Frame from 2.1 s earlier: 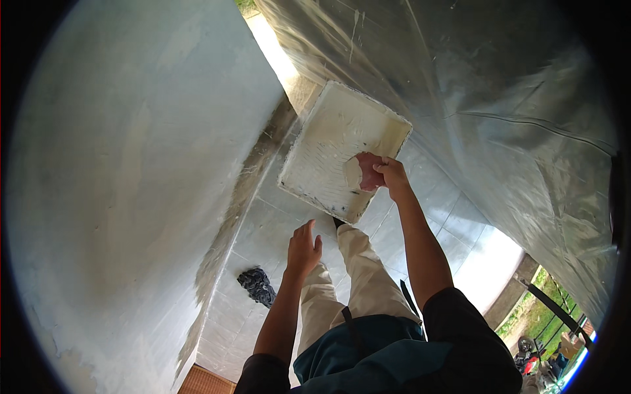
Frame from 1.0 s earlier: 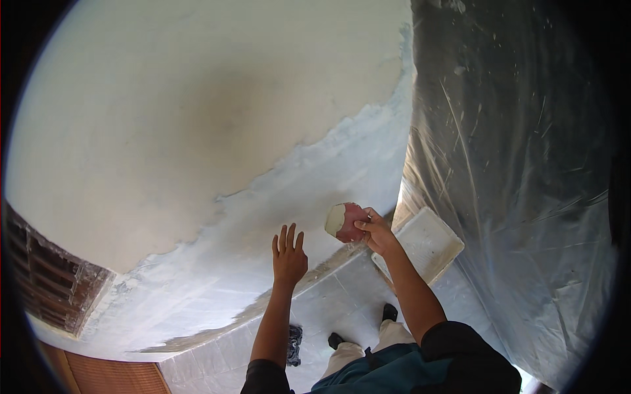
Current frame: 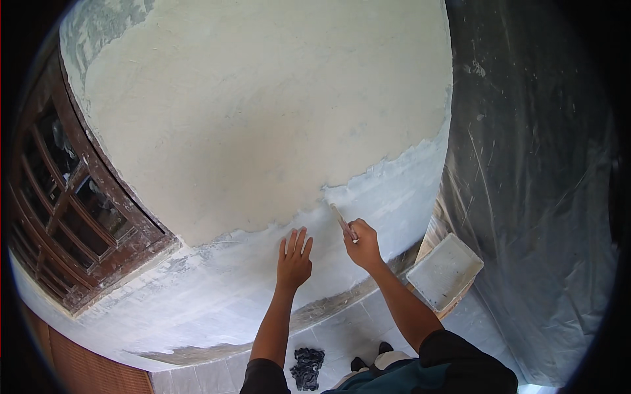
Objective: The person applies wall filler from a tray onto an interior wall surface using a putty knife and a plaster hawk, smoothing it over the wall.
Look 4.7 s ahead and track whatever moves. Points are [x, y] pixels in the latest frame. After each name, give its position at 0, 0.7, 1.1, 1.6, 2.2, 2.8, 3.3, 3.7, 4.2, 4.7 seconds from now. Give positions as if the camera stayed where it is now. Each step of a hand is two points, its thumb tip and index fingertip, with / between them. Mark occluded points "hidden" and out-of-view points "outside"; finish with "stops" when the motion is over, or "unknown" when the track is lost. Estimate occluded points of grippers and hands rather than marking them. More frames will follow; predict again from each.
red plastic putty scraper: [344, 224] [336, 214] [334, 211] [325, 210] [335, 233] [330, 192] [334, 183] [336, 188] [344, 179] [340, 186]
right hand: [347, 232]/[353, 234] [337, 234]/[339, 231] [328, 231]/[330, 230] [319, 227]/[317, 225] [342, 241]/[339, 238] [342, 189]/[333, 183] [347, 185]/[339, 175] [345, 186]/[340, 177] [353, 180]/[349, 170] [349, 182]/[347, 172]

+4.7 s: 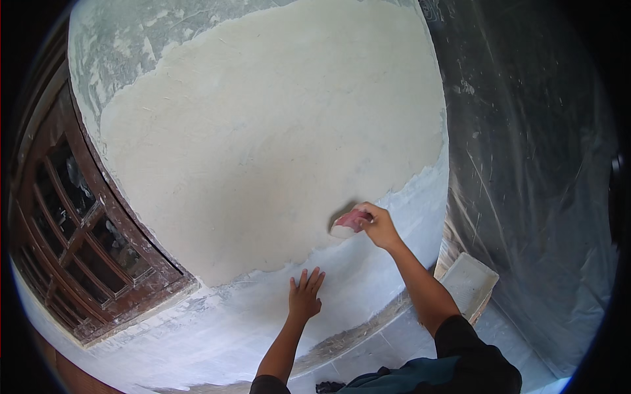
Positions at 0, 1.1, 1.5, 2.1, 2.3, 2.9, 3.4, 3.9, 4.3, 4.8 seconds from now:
red plastic putty scraper: [350, 222] [357, 207] [351, 207] [346, 224] [358, 203] [361, 208] [344, 222] [363, 220] [375, 215] [359, 229]
right hand: [359, 217]/[355, 207] [366, 207]/[362, 199] [360, 208]/[353, 201] [356, 218]/[349, 211] [364, 204]/[360, 195] [366, 208]/[365, 199] [356, 219]/[354, 208] [367, 218]/[368, 210] [379, 217]/[380, 209] [366, 227]/[367, 219]

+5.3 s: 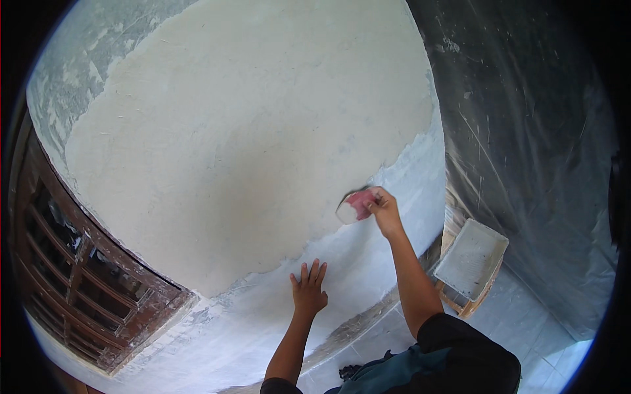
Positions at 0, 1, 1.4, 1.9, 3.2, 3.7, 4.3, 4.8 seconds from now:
red plastic putty scraper: [357, 205] [362, 200] [366, 200] [355, 207] [360, 209] [340, 222] [357, 214] [344, 210]
right hand: [365, 202]/[364, 194] [369, 200]/[368, 191] [371, 198]/[371, 188] [365, 204]/[364, 195] [367, 205]/[368, 197] [352, 217]/[351, 207] [363, 211]/[364, 202] [356, 206]/[357, 196]

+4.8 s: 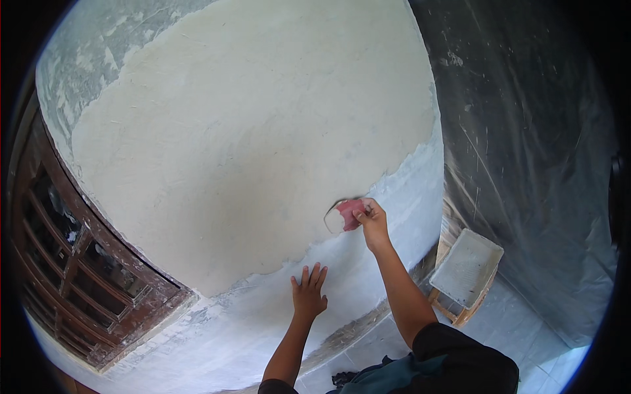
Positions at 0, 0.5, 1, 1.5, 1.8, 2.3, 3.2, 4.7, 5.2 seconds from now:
red plastic putty scraper: [346, 215] [368, 208] [359, 213] [369, 207] [364, 210] [374, 215] [372, 208] [372, 210] [357, 216]
right hand: [358, 211]/[358, 202] [372, 207]/[373, 199] [370, 207]/[371, 198] [373, 206]/[374, 197] [370, 207]/[371, 199] [380, 212]/[381, 203] [377, 207]/[377, 198] [377, 208]/[378, 200] [368, 214]/[367, 205]

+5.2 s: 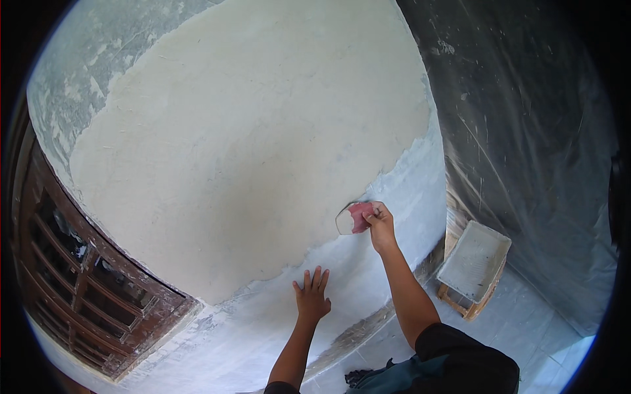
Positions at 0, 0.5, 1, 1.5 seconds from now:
red plastic putty scraper: [356, 218] [350, 223] [369, 210] [355, 218]

